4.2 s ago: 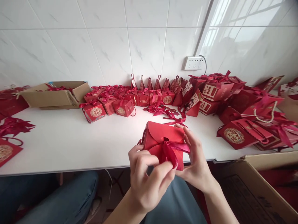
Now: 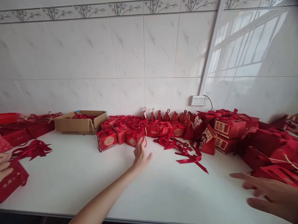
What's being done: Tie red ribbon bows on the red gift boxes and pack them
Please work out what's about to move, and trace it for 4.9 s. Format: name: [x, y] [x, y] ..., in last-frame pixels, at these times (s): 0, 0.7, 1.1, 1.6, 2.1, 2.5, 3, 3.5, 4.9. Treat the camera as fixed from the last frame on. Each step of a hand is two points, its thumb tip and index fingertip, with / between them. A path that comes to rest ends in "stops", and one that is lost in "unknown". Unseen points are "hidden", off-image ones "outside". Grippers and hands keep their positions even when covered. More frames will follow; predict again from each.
red gift box with gold emblem, bow and cord handle: [135, 138] [136, 136] [162, 147] [169, 159] [157, 149] [153, 147] [155, 148] [156, 148] [158, 148]
left hand: [149, 153]/[145, 141] [140, 143]/[128, 136] [162, 161]/[153, 141] [157, 148]/[152, 142] [154, 154]/[151, 142] [148, 152]/[148, 139] [153, 148]/[151, 137] [155, 146]/[151, 138] [150, 145]/[148, 149]
right hand: [230, 193]/[218, 174] [156, 153]/[157, 155] [177, 140]/[168, 140] [172, 139]/[172, 148] [165, 152]/[163, 142] [160, 158]/[160, 144] [161, 155]/[163, 152] [165, 146]/[166, 150] [169, 142]/[169, 147]

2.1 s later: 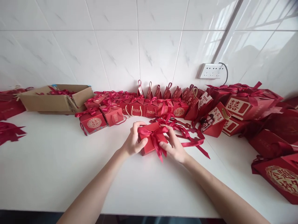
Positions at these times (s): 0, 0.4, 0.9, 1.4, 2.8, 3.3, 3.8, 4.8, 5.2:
red gift box with gold emblem, bow and cord handle: [152, 138] [147, 134] [150, 135] [151, 135] [154, 135] [153, 136] [153, 135] [143, 131] [147, 134]
left hand: [148, 141]/[145, 127] [141, 138]/[141, 122] [147, 135]/[145, 119] [149, 132]/[145, 121] [143, 130]/[140, 135] [143, 129]/[139, 130] [152, 136]/[145, 122] [146, 129]/[135, 123] [150, 131]/[138, 124]
right hand: [163, 140]/[160, 127] [155, 146]/[156, 128] [157, 143]/[160, 139] [163, 132]/[163, 136] [169, 126]/[167, 133] [168, 127]/[168, 133] [168, 127]/[167, 132] [146, 146]/[151, 155] [138, 155]/[142, 161]

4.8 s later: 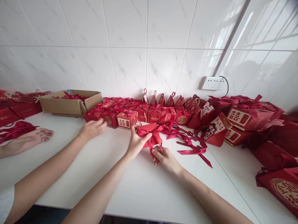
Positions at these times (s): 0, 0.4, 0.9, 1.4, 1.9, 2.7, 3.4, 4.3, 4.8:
red gift box with gold emblem, bow and cord handle: [149, 135] [152, 138] [152, 137] [150, 136] [151, 136] [151, 136] [160, 143] [160, 141] [160, 140]
left hand: [151, 133]/[141, 127] [154, 136]/[143, 128] [153, 136]/[144, 128] [151, 133]/[143, 128] [152, 134]/[143, 128] [152, 134]/[144, 128] [155, 137]/[151, 139] [151, 135]/[149, 139] [150, 133]/[149, 138]
right hand: [151, 149]/[154, 159] [143, 157]/[146, 164] [143, 162]/[145, 169] [163, 139]/[165, 153] [162, 143]/[167, 150] [168, 141]/[170, 147] [168, 137]/[170, 141] [170, 134]/[172, 140] [171, 132]/[172, 140]

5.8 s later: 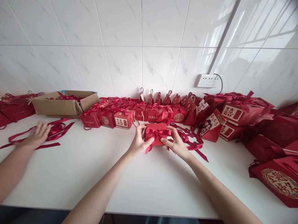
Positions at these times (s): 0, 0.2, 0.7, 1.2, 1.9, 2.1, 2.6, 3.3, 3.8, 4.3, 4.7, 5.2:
left hand: [154, 138]/[147, 128] [152, 138]/[146, 123] [151, 141]/[148, 121] [150, 147]/[150, 124] [140, 126]/[141, 129] [150, 131]/[146, 131] [149, 136]/[146, 135] [148, 151]/[148, 159] [145, 128]/[144, 130] [157, 142]/[156, 142] [157, 143]/[158, 144] [144, 130]/[142, 134]
right hand: [161, 138]/[164, 128] [163, 137]/[165, 128] [166, 137]/[165, 127] [160, 147]/[167, 122] stops

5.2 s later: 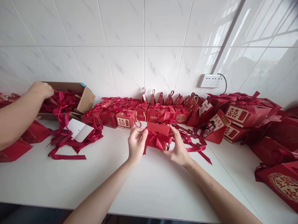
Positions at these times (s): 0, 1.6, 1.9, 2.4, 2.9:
red gift box with gold emblem, bow and cord handle: [158, 136] [164, 131] [157, 137] [158, 135] [160, 135]
left hand: [146, 130]/[145, 134] [153, 142]/[150, 129] [143, 129]/[144, 130] [158, 144]/[160, 146] [149, 135]/[149, 135]
right hand: [162, 147]/[169, 124] [170, 141]/[176, 119] [164, 148]/[167, 125] [162, 148]/[170, 124] [162, 147]/[171, 123]

